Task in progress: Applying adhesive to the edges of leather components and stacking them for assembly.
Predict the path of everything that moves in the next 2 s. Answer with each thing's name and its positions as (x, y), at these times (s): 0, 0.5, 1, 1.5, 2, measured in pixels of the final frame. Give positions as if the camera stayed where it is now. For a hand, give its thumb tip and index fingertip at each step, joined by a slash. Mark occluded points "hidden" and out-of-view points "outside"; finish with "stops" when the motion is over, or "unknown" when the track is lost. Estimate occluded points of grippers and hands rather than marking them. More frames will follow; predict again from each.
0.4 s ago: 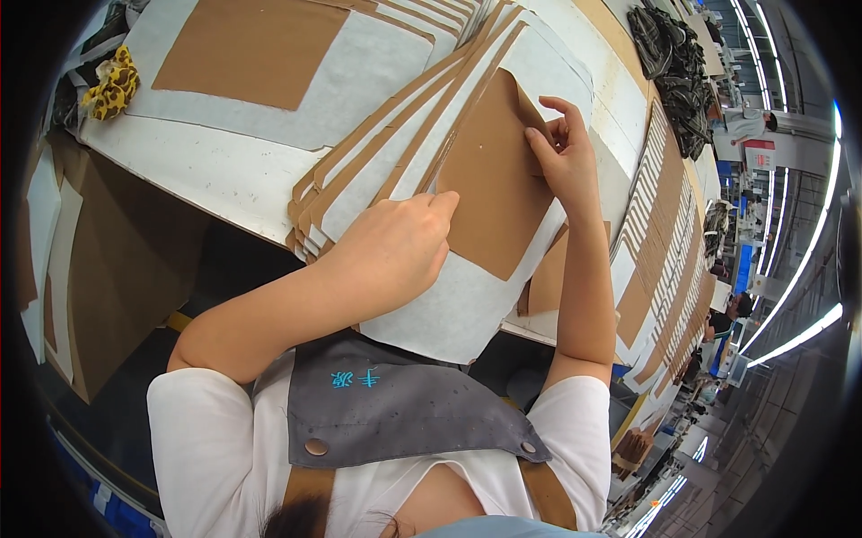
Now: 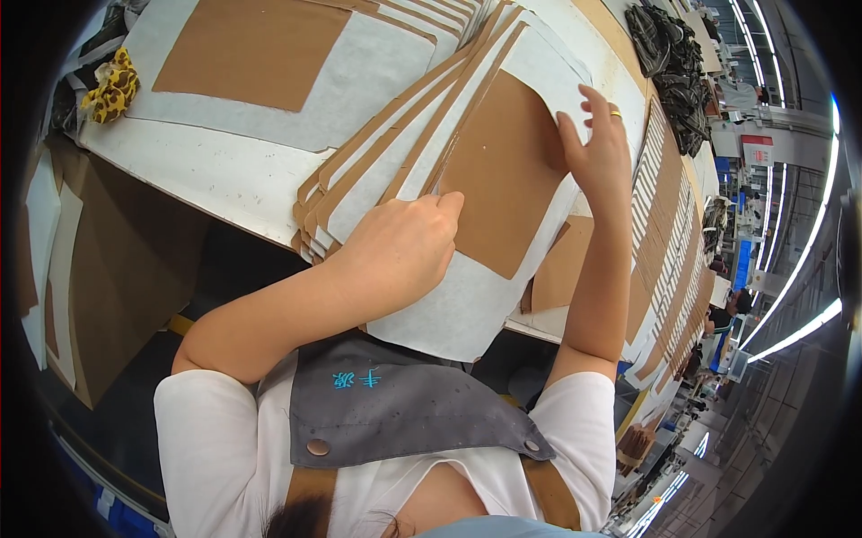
left hand: (439, 233)/(444, 206) (462, 288)/(460, 253) (474, 309)/(479, 275) (468, 306)/(479, 271) (465, 312)/(481, 277)
right hand: (554, 123)/(561, 100) (474, 200)/(463, 186) (469, 212)/(453, 196) (480, 170)/(471, 135) (502, 110)/(511, 70)

